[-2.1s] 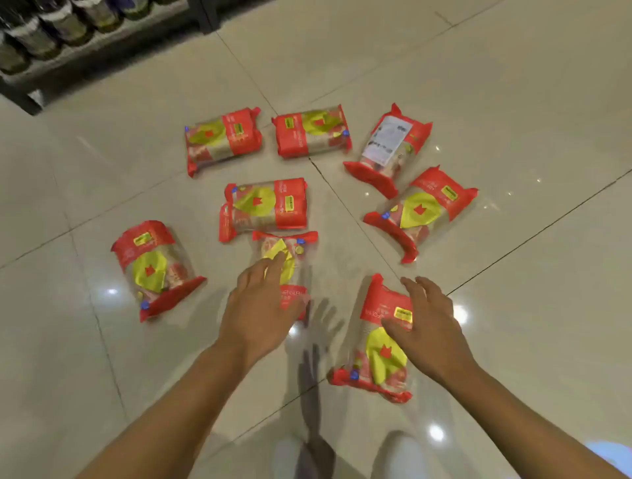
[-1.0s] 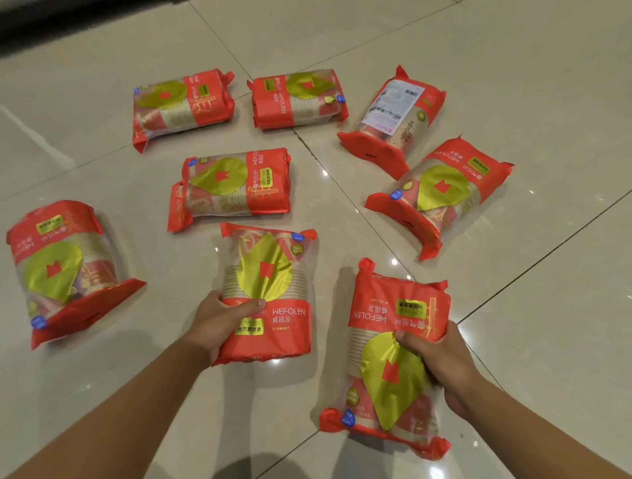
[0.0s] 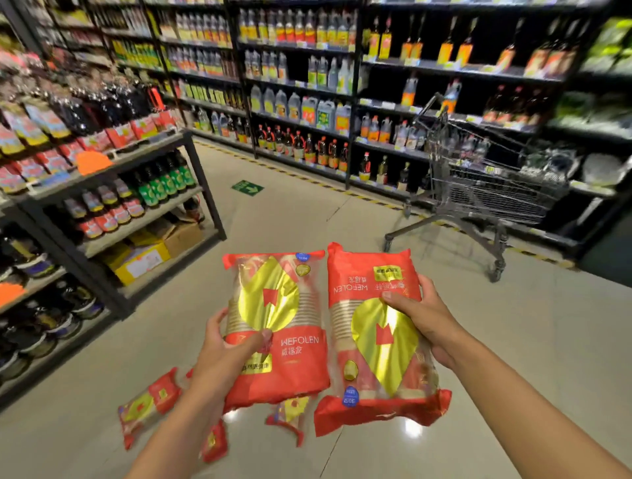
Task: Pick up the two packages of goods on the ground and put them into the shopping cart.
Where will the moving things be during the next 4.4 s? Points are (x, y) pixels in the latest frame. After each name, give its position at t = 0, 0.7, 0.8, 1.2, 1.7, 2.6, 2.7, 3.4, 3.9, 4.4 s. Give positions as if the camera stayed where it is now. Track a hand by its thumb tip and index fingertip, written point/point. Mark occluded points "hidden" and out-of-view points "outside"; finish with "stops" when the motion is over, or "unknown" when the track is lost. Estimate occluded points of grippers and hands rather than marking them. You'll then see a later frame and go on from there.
red and gold pack of paper cups: (275, 328) (438, 186) (453, 168) (503, 131) (508, 118) (482, 192) stops
red and gold pack of paper cups: (380, 338) (503, 197) (518, 177) (555, 142) (551, 133) (513, 198) (511, 202) (506, 190) stops
left hand: (274, 334)/(235, 307) (443, 185)/(415, 176) (454, 166)/(433, 158) (504, 127)/(488, 122) (513, 112)/(495, 115) (482, 194)/(476, 190) (483, 196)/(477, 192) (500, 139)/(495, 136) (480, 85)/(468, 77) (414, 146)/(392, 142)
right hand: (381, 298)/(399, 276) (511, 172)/(519, 172) (526, 156)/(535, 155) (566, 125)/(573, 126) (558, 119)/(564, 122) (516, 192)/(520, 188) (515, 197)/(519, 194) (519, 143)/(520, 144) (493, 86)/(488, 80) (415, 126)/(399, 116)

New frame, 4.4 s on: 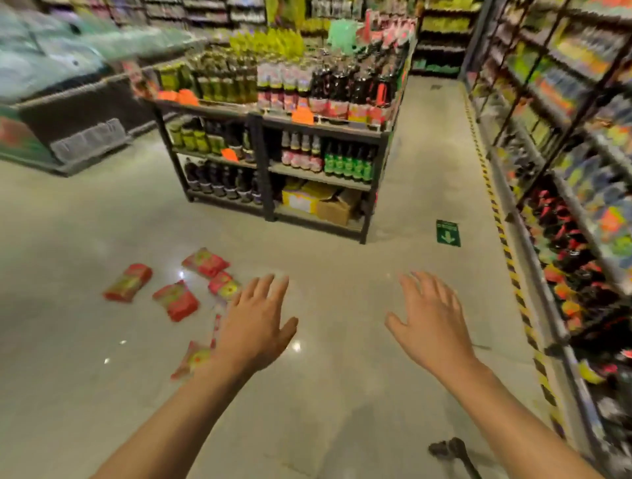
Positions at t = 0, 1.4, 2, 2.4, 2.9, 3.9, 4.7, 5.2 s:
red and gold pack of paper cups: (194, 359) (194, 359) (201, 368) (191, 349) (135, 215) (297, 170) outside outside
red pack of paper cups with white label: hidden (215, 327) (231, 331) (220, 322) (189, 205) (356, 215) outside outside
left hand: (297, 315)/(285, 274) (188, 352)/(176, 358) (195, 366)/(189, 374) (184, 347)/(179, 352) (128, 205)/(111, 212) (302, 144)/(302, 141) outside outside
right hand: (385, 311)/(398, 273) (214, 324)/(210, 313) (222, 333)/(224, 324) (212, 318)/(212, 314) (179, 196)/(188, 190) (364, 172)/(392, 186) outside unknown

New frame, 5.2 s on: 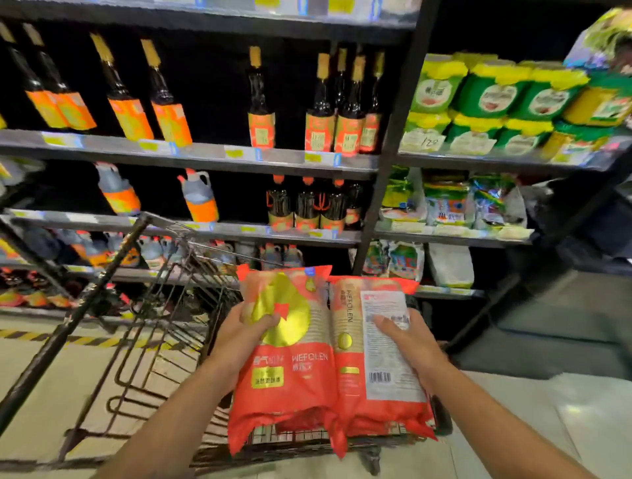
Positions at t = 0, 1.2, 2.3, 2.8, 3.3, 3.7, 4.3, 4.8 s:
red and gold pack of paper cups: (284, 351) (306, 383) hidden hidden hidden hidden hidden hidden
red pack of paper cups with white label: (378, 356) (361, 381) hidden hidden hidden hidden hidden hidden
left hand: (281, 316)/(267, 304) (304, 371)/(286, 368) unknown
right hand: (371, 318)/(382, 313) (363, 358)/(383, 343) outside unknown

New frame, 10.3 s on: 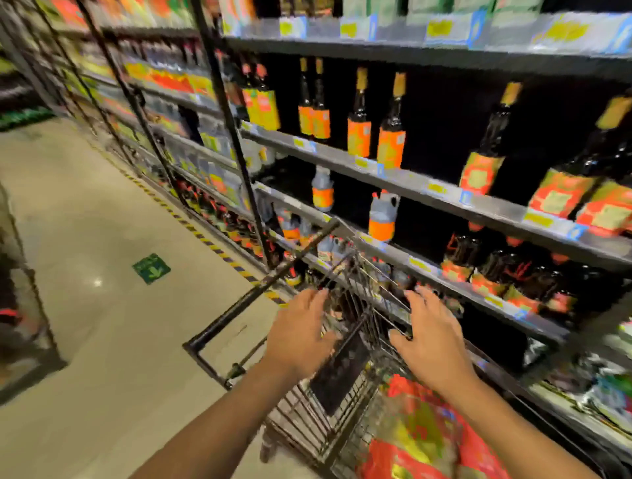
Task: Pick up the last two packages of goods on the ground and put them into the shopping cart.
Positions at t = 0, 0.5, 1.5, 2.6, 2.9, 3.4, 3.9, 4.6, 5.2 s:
left hand: (335, 326)/(323, 283) outside unknown
right hand: (388, 330)/(405, 294) (12, 374)/(33, 311) outside outside outside outside outside unknown

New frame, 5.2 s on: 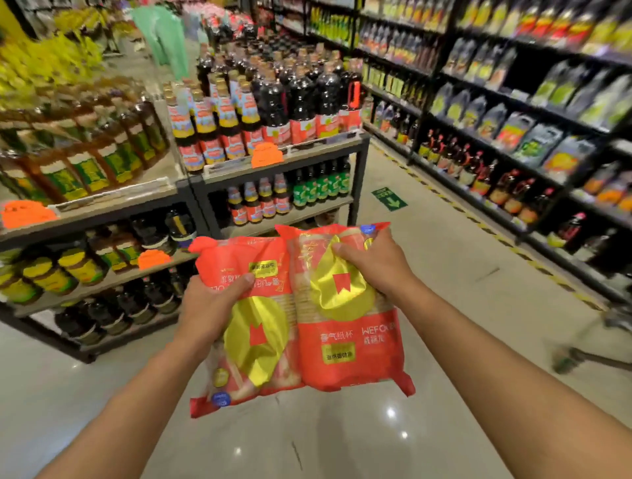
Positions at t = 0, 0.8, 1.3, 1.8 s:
red and gold pack of paper cups: (249, 321) outside outside outside
red and gold pack of paper cups: (345, 306) outside outside outside
left hand: (252, 276)/(241, 275) outside outside outside
right hand: (332, 243)/(360, 234) outside outside outside

